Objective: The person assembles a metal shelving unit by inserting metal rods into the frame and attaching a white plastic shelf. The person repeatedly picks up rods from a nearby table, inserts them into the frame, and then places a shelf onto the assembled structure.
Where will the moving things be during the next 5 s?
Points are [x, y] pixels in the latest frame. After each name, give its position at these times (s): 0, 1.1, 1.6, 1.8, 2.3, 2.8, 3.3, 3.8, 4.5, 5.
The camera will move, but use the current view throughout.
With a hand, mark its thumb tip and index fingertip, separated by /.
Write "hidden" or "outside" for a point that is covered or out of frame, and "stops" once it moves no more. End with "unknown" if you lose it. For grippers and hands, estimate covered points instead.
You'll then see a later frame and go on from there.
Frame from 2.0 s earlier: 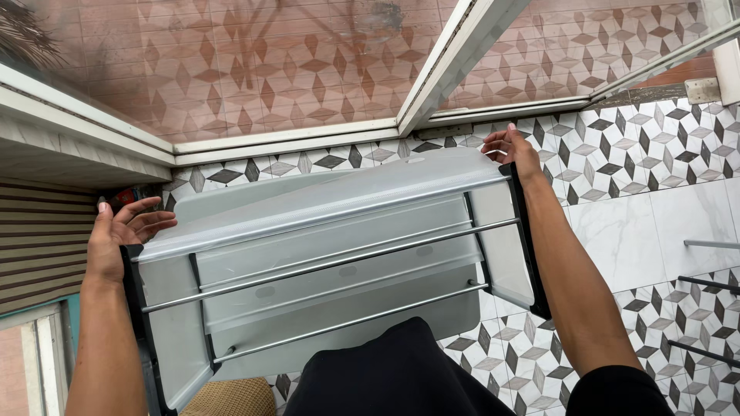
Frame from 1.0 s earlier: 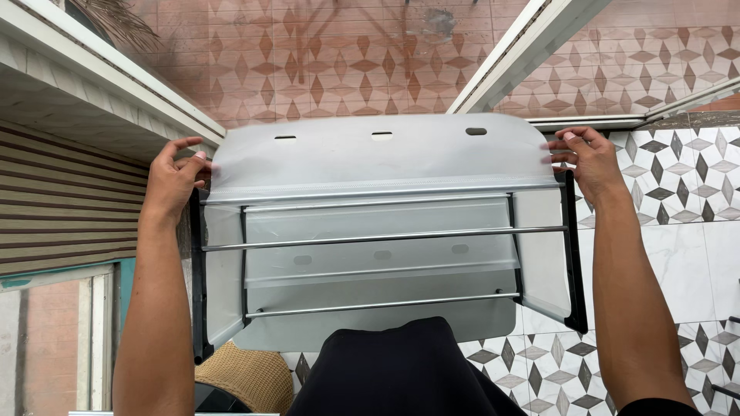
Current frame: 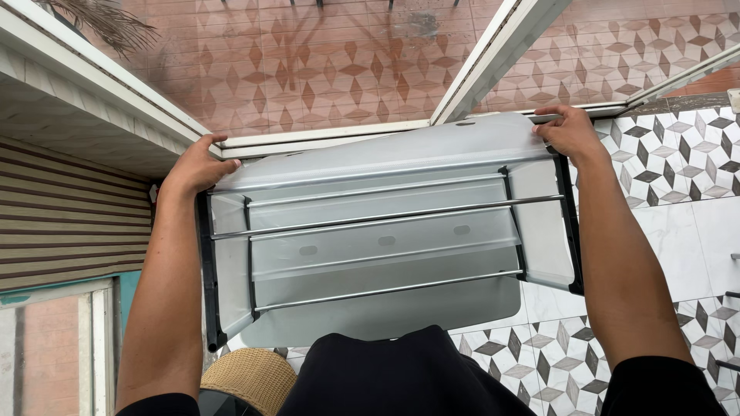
translucent white plastic shelf sheet: [382, 154] [400, 227] stops
left hand: [238, 168]/[221, 139] [168, 317]/[182, 294] outside outside outside outside outside outside outside outside
right hand: [536, 133]/[537, 116] [593, 245]/[587, 239] [511, 343]/[502, 352] [495, 390]/[492, 407] outside outside outside outside outside outside

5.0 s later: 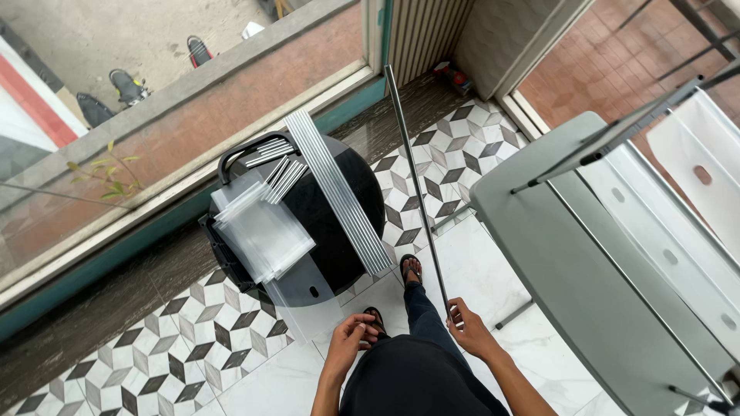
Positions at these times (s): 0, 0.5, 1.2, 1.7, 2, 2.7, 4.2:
long silver metal rod: [421, 199] [498, 234] [613, 267] [604, 235] [635, 211] [653, 199] [727, 191]
left hand: [361, 323]/[373, 318] [406, 313]/[419, 315] [487, 287]/[500, 285] [531, 104]/[543, 97] [604, 52]/[599, 58] [631, 18]/[626, 29] [629, 40]/[621, 31]
right hand: [445, 315]/[445, 302] [497, 330]/[496, 317] [606, 366]/[600, 341] [601, 337]/[595, 316] [648, 317]/[652, 307] [705, 285]/[686, 298] [719, 236]/[718, 237]

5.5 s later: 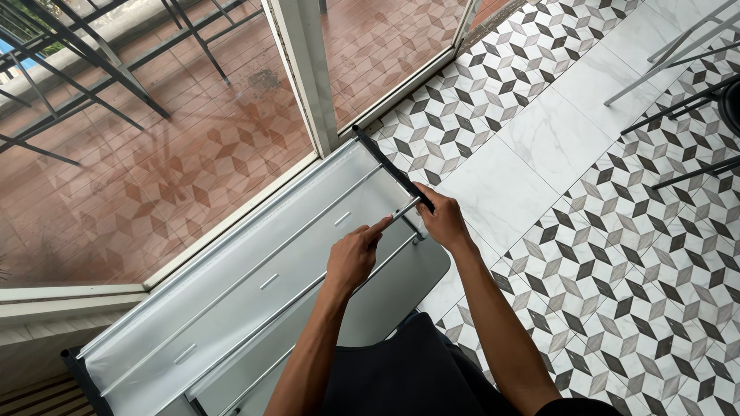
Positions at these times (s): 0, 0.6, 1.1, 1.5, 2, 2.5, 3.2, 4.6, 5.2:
long silver metal rod: [289, 305] [286, 306] [289, 308] [290, 307] [290, 303] [290, 300] [305, 292] [278, 313] [278, 313]
metal shelving frame with black ends: [272, 291] [271, 292] [275, 296] [276, 296] [276, 292] [279, 286] [292, 277] [266, 286] [259, 296]
left hand: [376, 237]/[391, 217] [373, 236]/[384, 218] [372, 233]/[384, 215] [370, 233]/[382, 215] [371, 234]/[382, 213] [383, 231]/[385, 210] [419, 191]/[410, 201] outside outside/[92, 397]
right hand: [418, 204]/[415, 182] [413, 204]/[414, 186] [414, 205]/[417, 187] [415, 206]/[416, 187] [416, 206]/[417, 187] [451, 197]/[435, 189] [407, 154]/[410, 172] [429, 166]/[418, 184] [385, 144]/[372, 159]

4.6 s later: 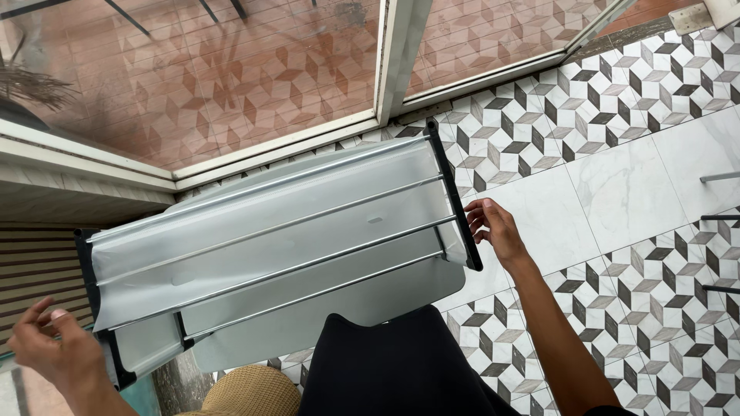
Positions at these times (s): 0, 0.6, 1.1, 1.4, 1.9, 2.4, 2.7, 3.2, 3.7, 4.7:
translucent white plastic shelf sheet: [275, 229] [275, 229] [275, 229] [275, 229] [275, 229] [273, 223] [274, 225] [279, 226] [282, 237] [299, 229]
metal shelving frame with black ends: [281, 252] [317, 241] [323, 243] [313, 249] [318, 243] [321, 234] stops
left hand: [69, 307]/[63, 297] [61, 297]/[103, 274] [67, 293]/[100, 271] [74, 288]/[71, 261] [81, 292]/[81, 264] [86, 329]/[87, 315] [61, 293]/[58, 289] [30, 288]/[30, 287] [66, 316]/[86, 313] outside
right hand: [488, 199]/[467, 210] [453, 157]/[433, 164] [437, 162]/[435, 164] [403, 173]/[409, 145] [410, 189]/[413, 168] [406, 215]/[415, 204] [406, 208]/[414, 203] [412, 194]/[418, 191] [383, 223]/[383, 212] [363, 390]/[353, 371]

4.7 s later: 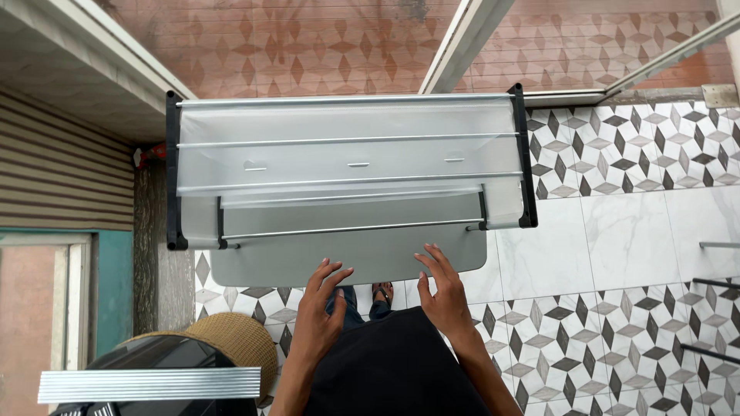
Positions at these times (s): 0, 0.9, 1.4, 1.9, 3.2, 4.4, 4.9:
left hand: [340, 295]/[351, 272] outside outside outside outside outside [317, 388]/[327, 374]
right hand: [421, 276]/[416, 257] outside outside outside outside outside outside/[403, 407]

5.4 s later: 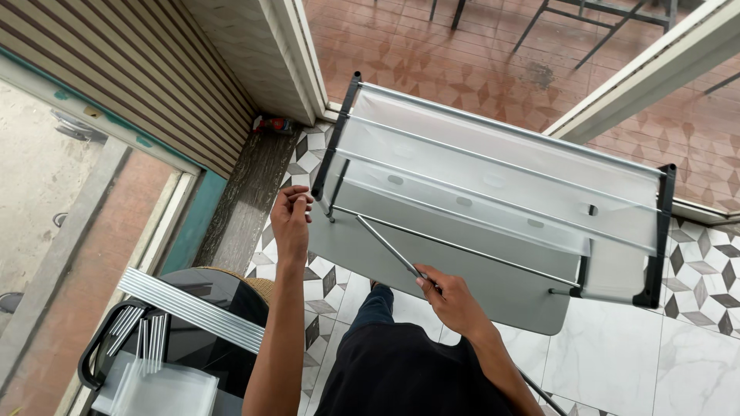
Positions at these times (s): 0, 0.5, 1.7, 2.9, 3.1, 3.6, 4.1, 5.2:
long silver metal rod: [460, 315] [421, 264] [437, 209] [487, 247] [501, 246] [507, 246] [495, 254] [481, 251]
metal shelving frame with black ends: [483, 199] [483, 199] [483, 199] [483, 199] [483, 199] [483, 199] [483, 199] [480, 226]
left hand: [302, 197]/[308, 192] [312, 141]/[328, 136] [318, 131]/[325, 117] [593, 286]/[614, 278] [596, 286]/[619, 283] [609, 285]/[628, 282] [548, 228]/[565, 218] [299, 127]/[315, 135]
right hand: [417, 280]/[413, 267] [379, 237]/[375, 226] [380, 191]/[378, 214] [657, 303]/[684, 285] [668, 293]/[683, 277] [655, 290]/[659, 276] [670, 317]/[662, 309] [607, 251]/[583, 272]

